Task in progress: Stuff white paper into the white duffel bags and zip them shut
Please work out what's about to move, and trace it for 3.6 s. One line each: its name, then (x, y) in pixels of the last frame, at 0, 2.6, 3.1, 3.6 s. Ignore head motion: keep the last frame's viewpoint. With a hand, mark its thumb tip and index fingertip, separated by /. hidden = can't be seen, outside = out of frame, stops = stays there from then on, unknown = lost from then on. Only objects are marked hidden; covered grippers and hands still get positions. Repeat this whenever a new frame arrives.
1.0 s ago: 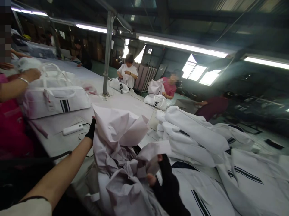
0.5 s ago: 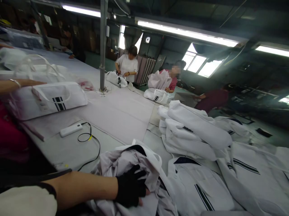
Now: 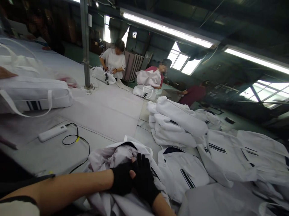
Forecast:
crumpled white stuffing paper: (118, 168) (118, 170) (125, 175) (127, 181)
white duffel bag with green stripe: (133, 174) (123, 174) (125, 178) (123, 181)
left hand: (133, 185)/(133, 184) (105, 202)/(104, 191) (111, 189)/(113, 181) (104, 193)/(111, 182)
right hand: (132, 171)/(134, 156) (116, 171)/(119, 150) (109, 175)/(108, 164) (135, 153)/(138, 144)

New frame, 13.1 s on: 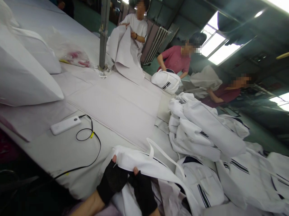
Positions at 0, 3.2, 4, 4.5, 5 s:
crumpled white stuffing paper: (163, 197) (148, 178) (157, 203) (157, 199) (152, 200)
white duffel bag with green stripe: (147, 183) (137, 174) (145, 204) stops
left hand: (117, 156)/(129, 155) (120, 178)/(116, 178) (120, 176)/(113, 177) (119, 173)/(113, 174) (119, 175)/(114, 177)

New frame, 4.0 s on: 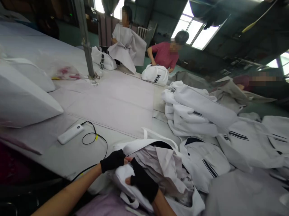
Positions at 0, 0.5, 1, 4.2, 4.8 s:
crumpled white stuffing paper: (160, 171) (161, 170) (156, 170) (172, 194) (169, 189)
white duffel bag with green stripe: (151, 174) (152, 175) (150, 174) (156, 181) (161, 178)
left hand: (127, 160)/(121, 163) (126, 159)/(121, 161) (126, 159)/(122, 163) (158, 175)/(170, 172) (159, 176)/(165, 174)
right hand: (129, 181)/(126, 159) (136, 187)/(137, 162) (137, 187)/(130, 169) outside/(172, 212) (167, 196)/(174, 193)

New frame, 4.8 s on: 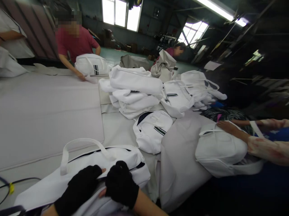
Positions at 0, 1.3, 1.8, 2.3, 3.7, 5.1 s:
crumpled white stuffing paper: (102, 187) (117, 172) (116, 171) (115, 169) (83, 181) (93, 170)
white duffel bag with green stripe: (90, 183) (93, 173) (91, 174) (88, 175) (92, 172) (86, 176)
left hand: (91, 181)/(100, 172) (86, 189)/(95, 181) unknown
right hand: (95, 199)/(107, 187) (142, 157)/(141, 156) unknown

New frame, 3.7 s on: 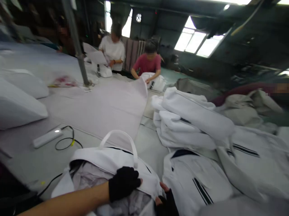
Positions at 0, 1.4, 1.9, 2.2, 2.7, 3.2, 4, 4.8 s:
crumpled white stuffing paper: (104, 183) (115, 179) (107, 175) hidden hidden hidden hidden hidden
white duffel bag with green stripe: (113, 180) (108, 181) (107, 175) (99, 151) (108, 155) (118, 158) stops
left hand: (137, 183)/(138, 182) (109, 203)/(123, 167) (114, 187)/(119, 165) (113, 160)/(118, 149) unknown

